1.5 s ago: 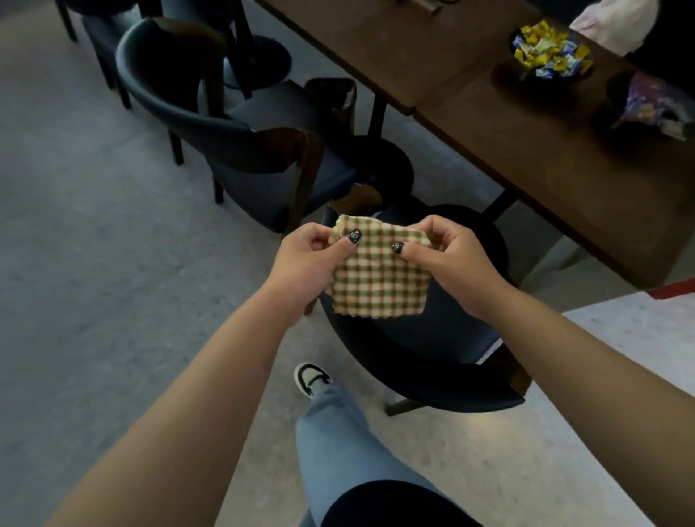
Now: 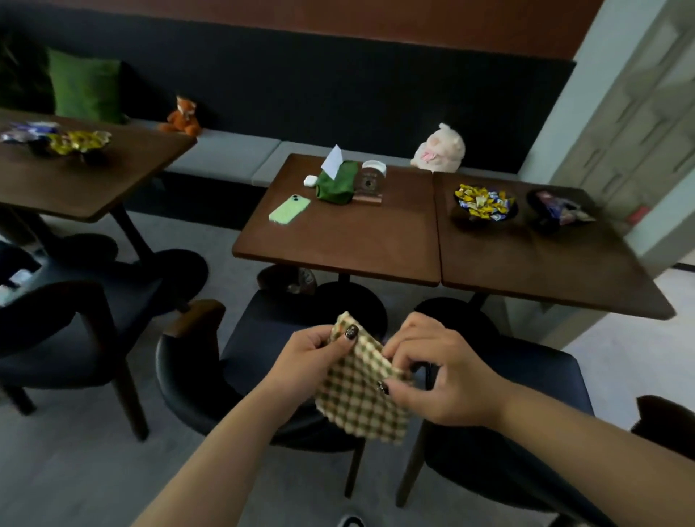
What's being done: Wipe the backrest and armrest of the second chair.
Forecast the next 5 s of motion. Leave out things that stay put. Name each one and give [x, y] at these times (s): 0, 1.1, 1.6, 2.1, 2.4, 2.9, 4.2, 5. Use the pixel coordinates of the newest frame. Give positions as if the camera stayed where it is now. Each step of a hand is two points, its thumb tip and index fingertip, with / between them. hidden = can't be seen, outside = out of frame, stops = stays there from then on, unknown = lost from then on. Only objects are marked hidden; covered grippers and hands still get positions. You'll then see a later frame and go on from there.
green and beige checkered cloth: [361, 386] [383, 363] [326, 408] [337, 401] [339, 401] [345, 398] [352, 384] [352, 367]
left hand: [350, 338]/[360, 350] [326, 311]/[328, 300] [290, 396]/[293, 389] [296, 403]/[296, 411] [296, 403]/[299, 407] [301, 405]/[300, 411] [333, 386]/[327, 406] [334, 387]/[337, 399]
right hand: [381, 377]/[401, 381] [397, 355]/[407, 352] [325, 404]/[353, 397] [338, 406]/[366, 396] [329, 392]/[374, 391] [340, 426]/[352, 399] [347, 381]/[354, 377] [352, 364]/[355, 364]

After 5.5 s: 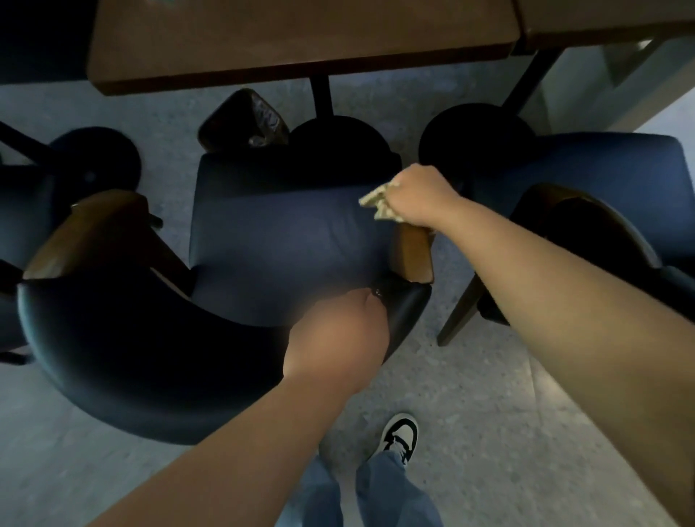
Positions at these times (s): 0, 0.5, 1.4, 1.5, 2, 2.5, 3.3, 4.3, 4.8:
green and beige checkered cloth: [381, 203] [434, 238] [400, 244] [393, 248] [388, 249] [410, 245] [397, 257] [410, 255] [393, 273]
left hand: [372, 291]/[377, 306] [370, 292]/[380, 307] [367, 289]/[363, 318] [354, 287]/[359, 313] [359, 304]/[366, 311] [362, 304]/[332, 318] [277, 476]/[248, 408] [273, 450]/[257, 389] [272, 449]/[243, 410]
right hand: [387, 200]/[400, 211] [433, 213]/[416, 221] [413, 257]/[415, 228] [395, 265]/[401, 241] [391, 262]/[398, 247] [389, 252]/[402, 255] [411, 254]/[409, 260] [433, 266]/[420, 253] [414, 286]/[405, 268]

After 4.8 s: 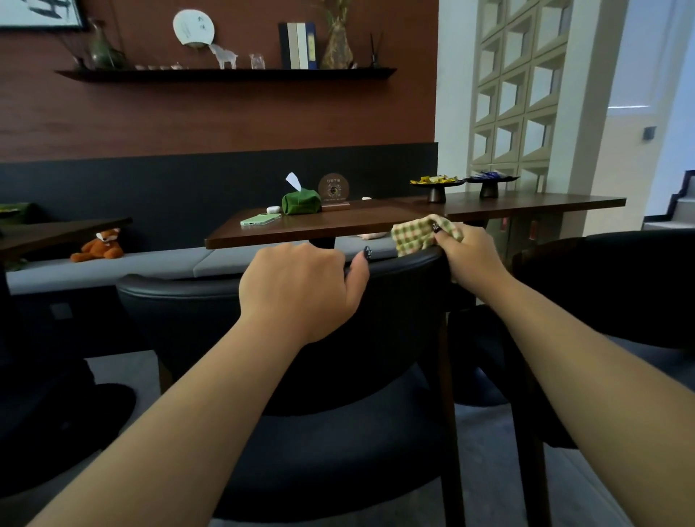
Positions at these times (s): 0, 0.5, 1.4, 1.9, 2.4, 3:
green and beige checkered cloth: [420, 234] [407, 221] [457, 306] [455, 281] [434, 242] [473, 279]
left hand: [369, 252]/[327, 289] [365, 250]/[323, 290] [418, 282]/[390, 274] [420, 284]/[386, 275] [420, 245]/[384, 270] [418, 248]/[380, 276]
right hand: [436, 229]/[427, 231] [432, 225]/[420, 224] [457, 315]/[447, 299] [448, 302]/[448, 283] [424, 274]/[443, 249] [452, 300]/[473, 275]

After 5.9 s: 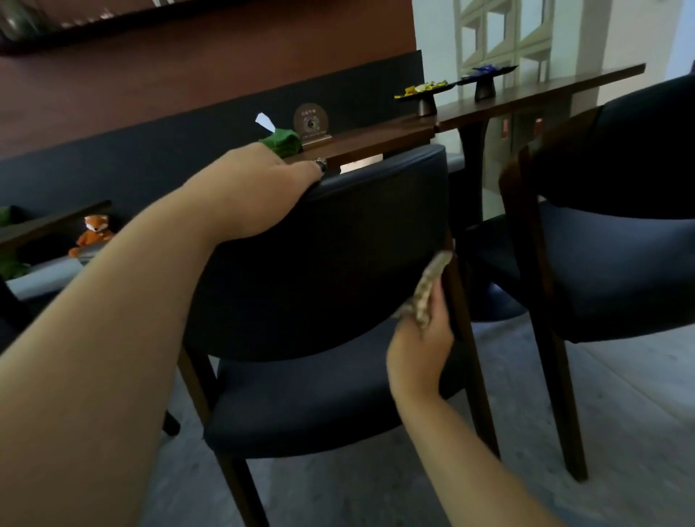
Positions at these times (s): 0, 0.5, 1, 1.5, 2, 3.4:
green and beige checkered cloth: [427, 288] [392, 240] [359, 200] [350, 264] [327, 311] [228, 246]
left hand: [322, 164]/[307, 202] [324, 162]/[301, 200] [322, 164]/[290, 200] [313, 163]/[303, 202] [191, 190]/[186, 242] [185, 211]/[169, 242]
right hand: [411, 300]/[436, 266] [401, 273]/[384, 244] [375, 230]/[354, 204] [381, 278]/[351, 280] [356, 326]/[326, 320] [262, 283]/[229, 276]

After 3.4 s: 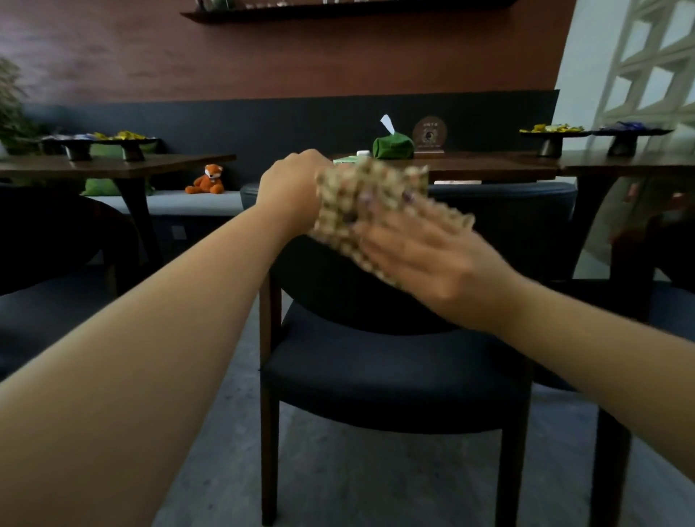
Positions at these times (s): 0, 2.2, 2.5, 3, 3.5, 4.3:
green and beige checkered cloth: [375, 212] [333, 240] [335, 215] [294, 182] [297, 246] [274, 185]
left hand: [336, 177]/[320, 197] [344, 169]/[331, 190] [339, 169]/[341, 194] [285, 176]/[268, 197] [274, 174]/[254, 195] [262, 175]/[245, 195]
right hand: [391, 249]/[365, 236] [353, 268]/[338, 265] [358, 243]/[337, 232] [307, 219]/[291, 207] [308, 281]/[291, 263] [269, 217]/[266, 193]

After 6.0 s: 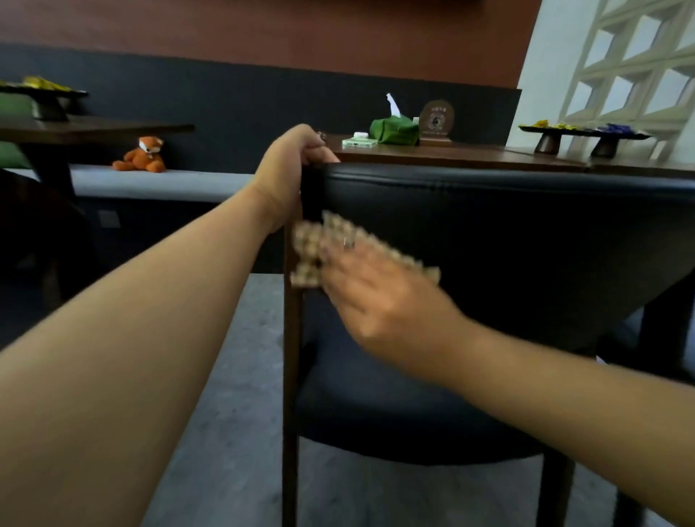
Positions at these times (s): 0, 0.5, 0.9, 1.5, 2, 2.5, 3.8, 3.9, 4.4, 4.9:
green and beige checkered cloth: [337, 248] [311, 255] [312, 274] [321, 272] [487, 165] [545, 152] [360, 477] [363, 480] [341, 512] [377, 497]
left hand: [323, 144]/[334, 165] [320, 148]/[332, 163] [330, 139]/[327, 174] [344, 154]/[346, 171] [420, 125]/[423, 184] [416, 134]/[385, 179] [337, 450]/[337, 450] [328, 464]/[337, 457] [348, 465]/[339, 444] [357, 494]/[361, 495]
right hand: [344, 285]/[335, 273] [317, 284]/[311, 271] [320, 304]/[330, 301] [341, 324]/[342, 324] [537, 202]/[499, 182] [608, 203]/[563, 156] [358, 444]/[365, 422] [363, 434]/[363, 434] [358, 471]/[362, 440] [396, 435]/[386, 431]

